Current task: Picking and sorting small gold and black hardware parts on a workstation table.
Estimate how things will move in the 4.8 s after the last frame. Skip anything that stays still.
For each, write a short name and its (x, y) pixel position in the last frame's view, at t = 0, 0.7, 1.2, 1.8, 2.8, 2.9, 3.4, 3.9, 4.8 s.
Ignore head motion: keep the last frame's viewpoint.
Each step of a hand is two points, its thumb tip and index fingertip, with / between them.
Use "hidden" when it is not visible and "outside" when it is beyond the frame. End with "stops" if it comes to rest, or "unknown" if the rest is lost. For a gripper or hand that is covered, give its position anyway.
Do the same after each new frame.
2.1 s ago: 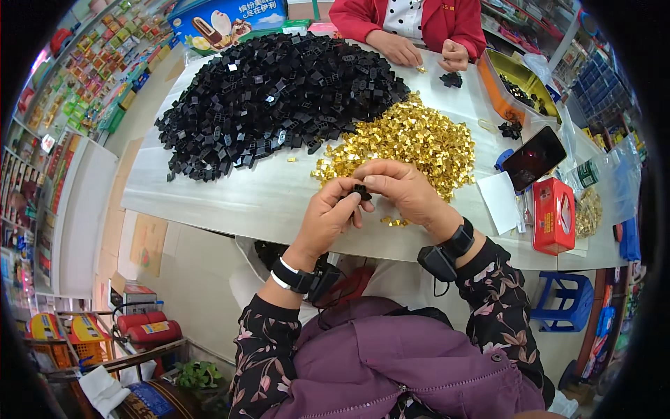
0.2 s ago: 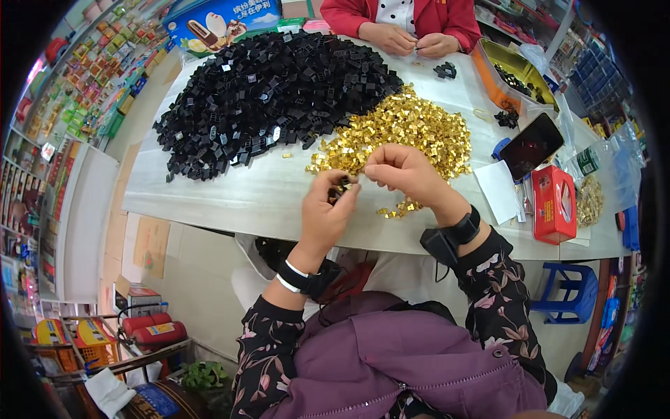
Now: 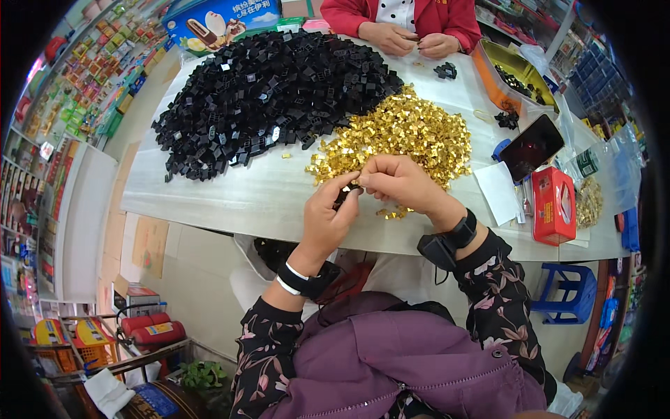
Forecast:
small black plastic housing: hidden hidden (305, 137) (335, 176) (347, 181) (347, 182) (349, 184) (351, 187) (336, 181)
small gold metal clip: hidden hidden hidden (348, 188) (359, 176) (359, 176) (357, 179) hidden hidden
left hand: (355, 193)/(355, 176) (353, 191)/(356, 175) (308, 140)/(297, 134) (338, 180)/(337, 170) (350, 189)/(353, 173) (350, 189)/(352, 173) (349, 190)/(352, 175) (350, 192)/(355, 177) (347, 185)/(344, 170)
right hand: (364, 179)/(364, 185) (361, 184)/(366, 190) (363, 196)/(364, 185) (363, 192)/(364, 186) (365, 175)/(366, 183) stops

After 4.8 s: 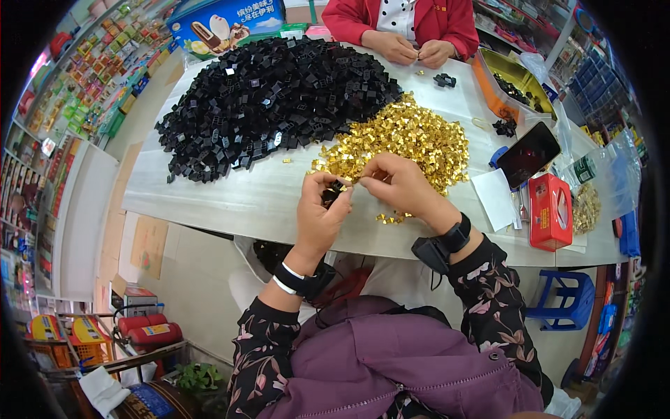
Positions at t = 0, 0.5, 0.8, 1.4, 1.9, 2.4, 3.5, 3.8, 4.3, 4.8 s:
small black plastic housing: (336, 186) (351, 190) (352, 191) (342, 190) (299, 255) hidden hidden hidden hidden hidden
small black plastic housing: hidden hidden hidden hidden hidden hidden (332, 138) (336, 159) (343, 191) (350, 194)
left hand: (347, 190)/(343, 175) (350, 196)/(354, 181) (348, 197)/(354, 183) (346, 197)/(351, 182) (281, 243)/(298, 242) (291, 248)/(288, 234) (326, 139)/(324, 134) (337, 164)/(335, 159) (348, 200)/(347, 187) (349, 202)/(354, 187)
right hand: (364, 184)/(366, 178) (363, 184)/(359, 185) (362, 189)/(365, 191) (355, 186)/(357, 192) (371, 172)/(374, 171) (374, 187)/(379, 181) (370, 181)/(370, 174) (368, 178)/(368, 173) (360, 192)/(357, 188) (360, 194)/(364, 197)

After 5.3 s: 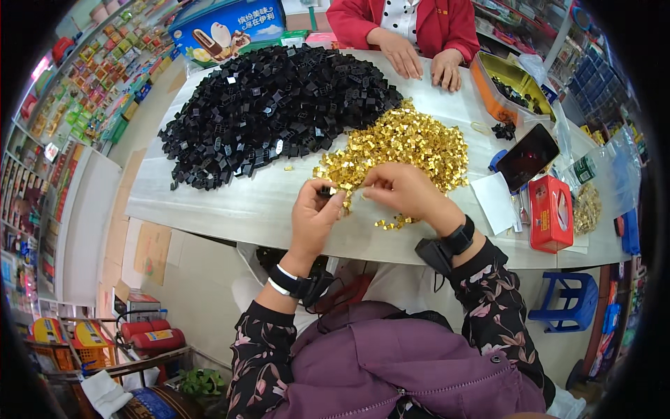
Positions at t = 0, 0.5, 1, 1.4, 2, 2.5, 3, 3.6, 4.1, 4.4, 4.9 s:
small black plastic housing: (326, 192) (348, 192) (346, 197) (340, 193) (345, 195) (347, 196) (334, 191) hidden hidden hidden hidden
small black plastic housing: hidden hidden hidden hidden hidden hidden hidden hidden hidden (327, 145) (347, 191)
left hand: (338, 195)/(336, 179) (351, 200)/(350, 186) (352, 202)/(348, 193) (349, 198)/(347, 191) (350, 201)/(348, 191) (351, 205)/(352, 192) (339, 195)/(343, 185) (325, 145)/(319, 139) (326, 153)/(321, 146) (326, 153)/(326, 143) (352, 199)/(354, 184)
right hand: (368, 190)/(373, 186) (364, 192)/(362, 187) (359, 186)/(358, 192) (357, 195)/(359, 190) (356, 188)/(358, 194) (359, 195)/(362, 200) (372, 175)/(373, 179) (373, 193)/(377, 189) (374, 194)/(379, 193) (371, 181)/(375, 181) (363, 193)/(359, 187)

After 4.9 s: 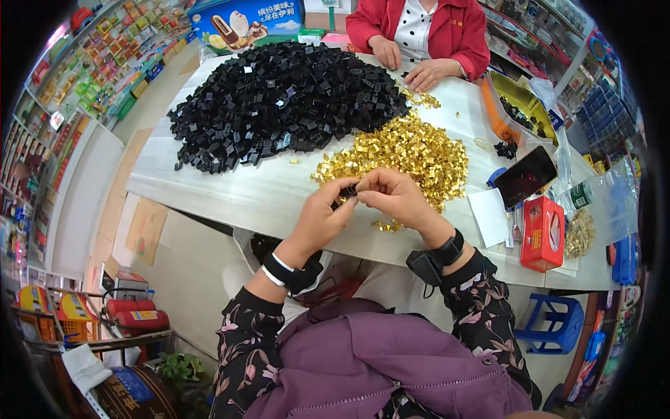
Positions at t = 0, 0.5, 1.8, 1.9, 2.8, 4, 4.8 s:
small black plastic housing: (349, 191) (350, 198) (331, 191) (330, 190) (352, 199) hidden hidden
small black plastic housing: hidden hidden hidden hidden hidden (314, 135) (349, 193)
left hand: (353, 199)/(356, 185) (351, 205)/(353, 190) (345, 195)/(340, 185) (340, 191)/(337, 178) (351, 207)/(356, 193) (318, 140)/(307, 135) (353, 201)/(355, 187)
right hand: (364, 194)/(361, 188) (363, 193)/(360, 190) (365, 203)/(370, 197) (368, 201)/(373, 196) (363, 197)/(361, 195) (366, 199)/(368, 194) (367, 190)/(364, 187)

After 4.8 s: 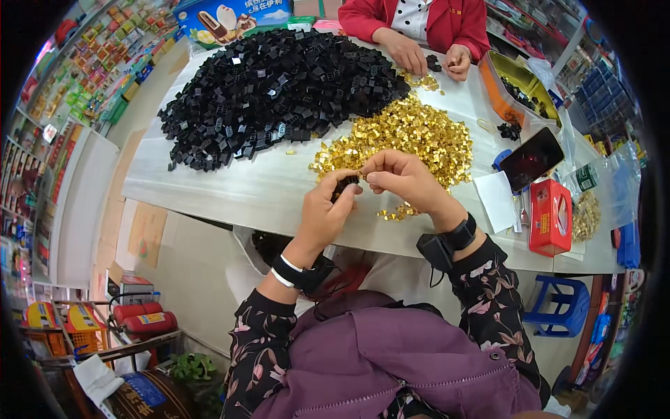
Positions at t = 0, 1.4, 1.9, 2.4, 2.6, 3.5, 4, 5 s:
small black plastic housing: (350, 181) (328, 179) (338, 180) (344, 178) (352, 184) (347, 183) (305, 188) hidden
left hand: (354, 190)/(355, 175) (346, 181)/(341, 167) (344, 186)/(345, 170) (345, 188)/(350, 174) (350, 193)/(355, 176) (348, 193)/(354, 177) (291, 188)/(307, 179) (306, 146)/(301, 134)
right hand: (369, 178)/(365, 174) (363, 188)/(364, 181) (367, 185)/(366, 178) (366, 182)/(362, 176) (366, 181)/(359, 176) (363, 175)/(362, 183) (360, 205)/(366, 198) (365, 183)/(365, 180)

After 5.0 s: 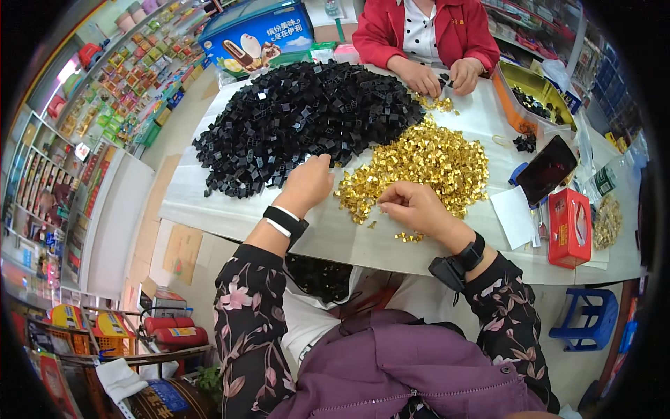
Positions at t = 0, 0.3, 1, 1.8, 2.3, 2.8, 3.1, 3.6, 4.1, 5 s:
small black plastic housing: (331, 162) (327, 176) (369, 214) (371, 216) (368, 218) (340, 206) (361, 213) (366, 212) (371, 214) hidden
left hand: (331, 174)/(326, 162) (327, 181)/(324, 167) (372, 223)/(373, 208) (373, 224)/(375, 209) (371, 224)/(374, 209) (351, 209)/(348, 196) (370, 217)/(365, 205) (367, 219)/(368, 202) (372, 222)/(375, 206) (319, 175)/(317, 162)
right hand: (385, 206)/(385, 203) (384, 207)/(381, 199) (381, 208)/(375, 205) (380, 210)/(379, 208) (377, 215)/(380, 218) (372, 227)/(376, 221) (378, 213)/(379, 211) (379, 205)/(380, 211) (378, 211)/(383, 217) (390, 211)/(392, 206)

